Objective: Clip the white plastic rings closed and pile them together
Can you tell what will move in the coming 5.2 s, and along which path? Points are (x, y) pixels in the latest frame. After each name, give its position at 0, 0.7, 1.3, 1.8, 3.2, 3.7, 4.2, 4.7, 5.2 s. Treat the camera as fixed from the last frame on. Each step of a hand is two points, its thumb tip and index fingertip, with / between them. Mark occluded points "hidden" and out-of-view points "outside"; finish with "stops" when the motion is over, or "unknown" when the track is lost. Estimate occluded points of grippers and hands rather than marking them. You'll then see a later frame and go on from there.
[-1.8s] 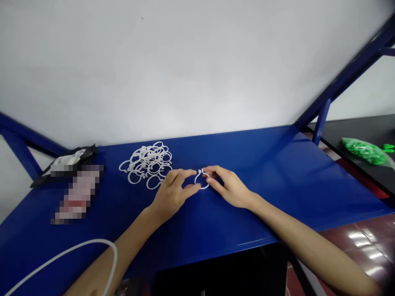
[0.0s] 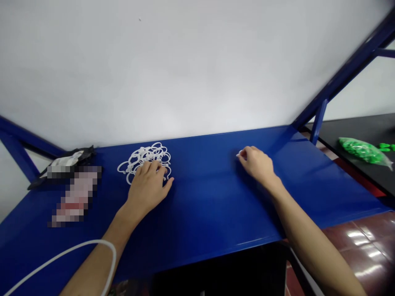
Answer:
white plastic ring: (241, 155) (255, 154) stops
white plastic ring: hidden (202, 188) (199, 188) (199, 178) (249, 150) stops
white plastic ring: hidden hidden hidden hidden (200, 186) (199, 183) (240, 153) stops
white plastic ring: hidden hidden hidden hidden hidden hidden hidden (177, 168) (197, 187)
left hand: (172, 177)/(167, 174) (198, 190)/(196, 191) (197, 187)/(197, 191) (193, 182)/(199, 181) (195, 186)/(196, 188) (193, 186)/(199, 184) (157, 163)/(155, 163) (172, 168)/(173, 171) (194, 187)/(197, 189)
right hand: (239, 155)/(242, 156) (200, 194)/(197, 191) (203, 191)/(201, 192) (201, 185)/(204, 186) (202, 191)/(203, 194) (202, 188)/(202, 189) (238, 154)/(243, 151) (207, 179)/(203, 168) (200, 186)/(198, 190)

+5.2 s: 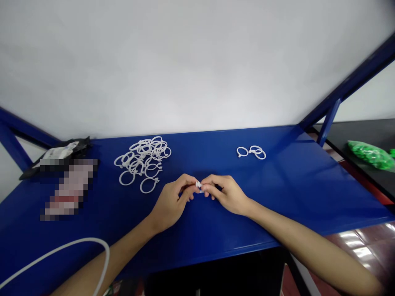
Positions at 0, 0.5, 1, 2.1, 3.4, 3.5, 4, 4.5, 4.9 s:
white plastic ring: (199, 187) (200, 190) (199, 188) hidden (240, 150) (240, 150) hidden hidden hidden
white plastic ring: (148, 186) (148, 186) (148, 186) (182, 184) (208, 170) (226, 156) (242, 151) stops
white plastic ring: (152, 170) (152, 170) (152, 170) (152, 170) hidden hidden (179, 172) (200, 182) (199, 183)
left hand: (195, 186)/(198, 188) (196, 191)/(200, 198) (195, 187)/(201, 189) (180, 184)/(188, 182) (180, 172)/(183, 162) (168, 169)/(163, 158) (177, 173)/(185, 170) (197, 183)/(197, 182) (198, 186)/(200, 187)
right hand: (201, 185)/(199, 189) (203, 186)/(201, 194) (203, 188)/(201, 194) (228, 157)/(228, 153) (209, 173)/(210, 174) (223, 159)/(225, 160) (230, 156)/(231, 153) (203, 181)/(202, 184) (203, 185)/(202, 190)

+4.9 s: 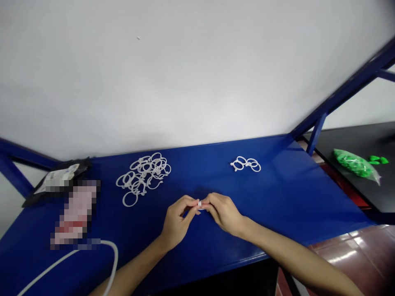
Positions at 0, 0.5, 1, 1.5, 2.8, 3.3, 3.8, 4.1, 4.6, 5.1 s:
white plastic ring: (199, 205) (203, 192) (250, 165) hidden hidden hidden hidden hidden hidden hidden
white plastic ring: (153, 182) (153, 182) (175, 191) (200, 201) (248, 167) stops
white plastic ring: hidden hidden hidden hidden hidden (201, 200) (202, 192) (200, 195) (207, 198) (200, 202)
white plastic ring: hidden hidden hidden hidden hidden (191, 192) (193, 196) (193, 199) (185, 189) (179, 187)
left hand: (198, 205)/(200, 206) (188, 196)/(194, 190) (166, 179)/(165, 178) (197, 202)/(199, 203) (170, 182)/(170, 181) (195, 202)/(198, 202) (192, 198)/(194, 189) (196, 201)/(196, 198) (187, 194)/(190, 193) (194, 199)/(196, 197)
right hand: (203, 205)/(202, 209) (205, 197)/(206, 196) (244, 164)/(246, 162) (204, 201)/(201, 200) (242, 165)/(244, 165) (200, 206)/(196, 199) (206, 194)/(204, 191) (204, 197)/(205, 197) (207, 193)/(208, 197) (203, 201)/(202, 201)

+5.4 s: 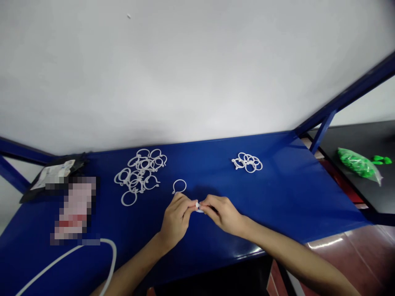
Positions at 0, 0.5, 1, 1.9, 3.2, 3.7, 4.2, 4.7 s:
white plastic ring: (199, 207) (250, 167) (253, 171) stops
white plastic ring: (179, 186) (179, 186) (198, 201) (198, 206) hidden hidden hidden hidden
white plastic ring: hidden hidden hidden hidden (173, 176) (197, 204) (200, 203) (212, 182)
left hand: (193, 203)/(199, 207) (178, 193)/(179, 186) (197, 206)/(198, 205) (194, 205)/(198, 208) (172, 183)/(174, 179) (196, 204)/(196, 193) (196, 202)/(198, 206) (182, 189)/(186, 178)
right hand: (202, 208)/(200, 211) (244, 164)/(246, 164) (208, 200)/(203, 192) (201, 208)/(199, 211) (211, 191)/(207, 186) (204, 203)/(202, 201) (204, 203)/(204, 206) (215, 187)/(214, 186)

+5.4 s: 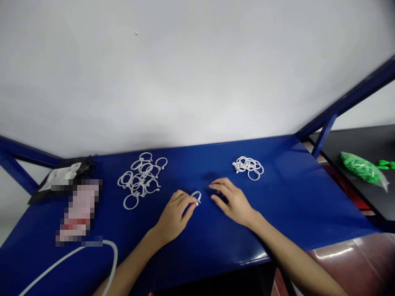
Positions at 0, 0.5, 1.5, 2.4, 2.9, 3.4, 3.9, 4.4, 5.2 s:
white plastic ring: (196, 197) (202, 205) (250, 168) hidden hidden hidden hidden hidden hidden
white plastic ring: (161, 163) (161, 163) (166, 169) (201, 200) (201, 206) (203, 199) (245, 175) (245, 182) (245, 182)
white plastic ring: (152, 186) (152, 186) (152, 186) (152, 186) (152, 186) (152, 186) (176, 195) (201, 205) (200, 206)
left hand: (194, 203)/(197, 205) (197, 205)/(200, 206) (169, 181)/(167, 171) (195, 201)/(198, 200) (196, 206)/(202, 204) (196, 202)/(200, 197) (163, 192)/(166, 182) (194, 208)/(199, 205) (196, 206)/(201, 207)
right hand: (214, 196)/(209, 188) (204, 208)/(202, 209) (247, 170)/(248, 169) (207, 201)/(205, 200) (205, 207)/(204, 209) (207, 203)/(206, 204) (243, 169)/(247, 172) (202, 211)/(198, 204) (202, 207)/(204, 211)

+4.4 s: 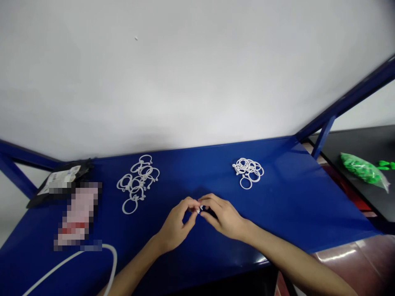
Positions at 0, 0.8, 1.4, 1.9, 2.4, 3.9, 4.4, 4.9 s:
white plastic ring: (201, 208) (200, 208) (228, 176) (248, 177) (247, 180) (247, 180) hidden hidden
white plastic ring: (154, 173) (154, 173) (155, 174) (156, 175) (196, 202) (209, 196) (249, 173) hidden
left hand: (194, 211)/(199, 207) (196, 208)/(201, 209) (169, 185)/(170, 174) (156, 182)/(155, 177) (195, 206)/(196, 209) (192, 203)/(192, 200) (161, 181)/(157, 172) (176, 191)/(178, 185)
right hand: (203, 214)/(198, 207) (202, 210)/(204, 214) (228, 181)/(228, 181) (243, 173)/(247, 173) (205, 211)/(199, 201) (213, 200)/(213, 199) (244, 171)/(248, 172) (210, 201)/(208, 190)

